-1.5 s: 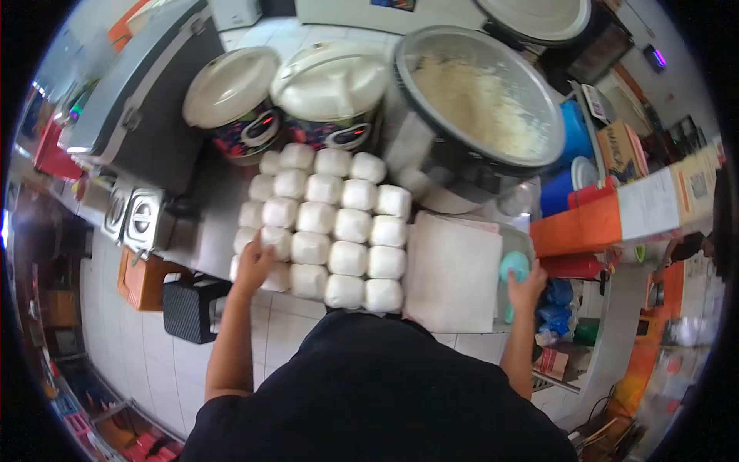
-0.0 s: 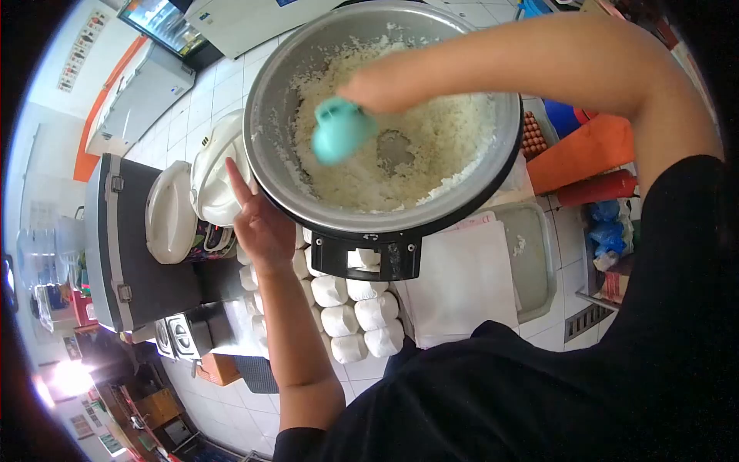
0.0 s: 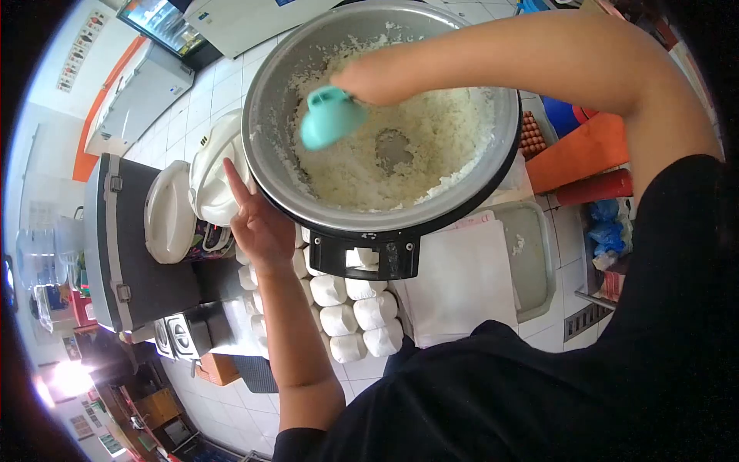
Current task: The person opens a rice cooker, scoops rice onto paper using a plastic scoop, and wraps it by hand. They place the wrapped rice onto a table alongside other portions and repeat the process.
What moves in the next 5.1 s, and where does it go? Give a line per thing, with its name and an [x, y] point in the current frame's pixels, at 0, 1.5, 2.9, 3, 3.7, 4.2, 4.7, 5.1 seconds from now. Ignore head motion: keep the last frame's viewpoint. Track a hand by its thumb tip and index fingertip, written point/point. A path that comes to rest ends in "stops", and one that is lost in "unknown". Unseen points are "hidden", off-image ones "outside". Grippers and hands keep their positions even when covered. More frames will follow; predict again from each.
teal plastic rice scoop: [331, 118] [343, 171] [367, 146] [371, 171] [379, 193] [369, 183] [422, 205] [460, 275]
round portion of cooked rice: hidden hidden hidden hidden hidden [357, 194] [416, 250] [454, 297]
left hand: [247, 205]/[233, 159] [291, 211]/[232, 165] [389, 268]/[251, 209] [389, 268]/[252, 211] [387, 267]/[252, 209] [388, 268]/[253, 212] [381, 305]/[255, 244] [459, 333]/[407, 312]
right hand: [367, 108]/[362, 105] [380, 152]/[374, 153] [391, 133]/[394, 128] [389, 138]/[385, 137] [412, 178]/[433, 178] [400, 184]/[414, 179] [498, 252]/[511, 245] [481, 289]/[487, 286]

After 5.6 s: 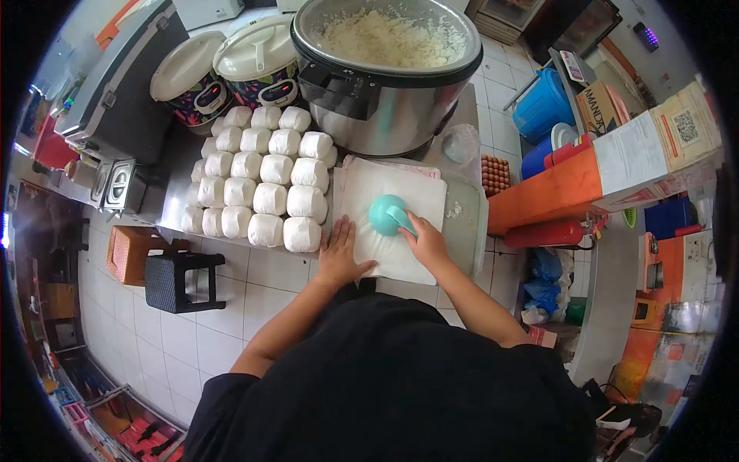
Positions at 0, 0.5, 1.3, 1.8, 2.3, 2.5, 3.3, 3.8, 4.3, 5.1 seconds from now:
teal plastic rice scoop: [388, 215] [466, 217] stops
white paper rice wrapper: [390, 224] [390, 224] [390, 224] [391, 219] [393, 214] [392, 226] [392, 247] [390, 239] [389, 243] [335, 220]
left hand: [374, 263]/[351, 222] [364, 285]/[356, 251] [363, 282]/[362, 254] [361, 252]/[358, 246] [366, 210]/[358, 208] [368, 229]/[361, 223] [362, 250]/[362, 252] [367, 247]/[365, 236] [371, 244]/[366, 241] [328, 239]/[330, 231]
right hand: [403, 229]/[410, 212] [431, 251]/[440, 236] [407, 254]/[412, 253] [407, 258]/[411, 249] [419, 215]/[423, 224] [413, 236]/[421, 237] [420, 261]/[419, 257] [410, 248]/[411, 242] [408, 245]/[410, 245] [315, 217]/[337, 208]

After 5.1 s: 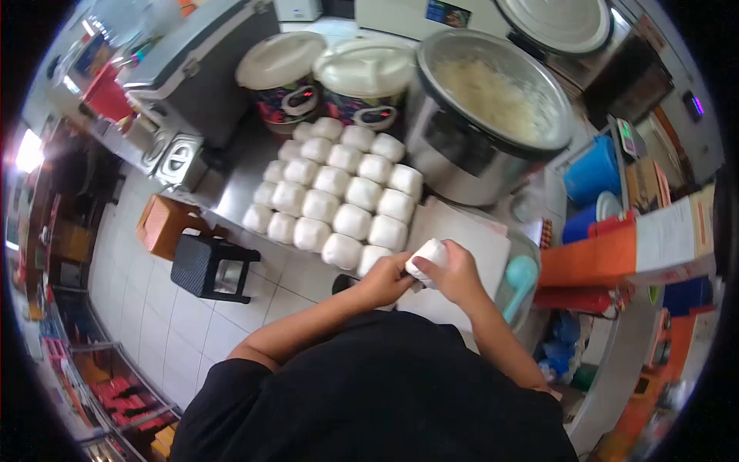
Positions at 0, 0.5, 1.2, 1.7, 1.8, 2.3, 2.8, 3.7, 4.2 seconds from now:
teal plastic rice scoop: [521, 275] [521, 275] [521, 275] [522, 274] [520, 275] [497, 77] [480, 140] [473, 126] [468, 153]
white paper rice wrapper: [427, 261] [292, 250] [283, 223] stops
left hand: [416, 277]/[419, 270] [276, 244]/[252, 200] [286, 244]/[271, 211] [272, 235]/[258, 213] [276, 227]/[257, 205] [434, 137]/[399, 81] [461, 136]/[419, 85] [458, 146]/[410, 103] [458, 145]/[408, 105]
right hand: [418, 257]/[433, 251] [279, 239]/[282, 243] [295, 210]/[297, 191] [510, 292]/[542, 280] [510, 292]/[537, 281] [528, 76]/[526, 67] [508, 133]/[507, 132] [499, 115]/[502, 121] [496, 150]/[505, 155]

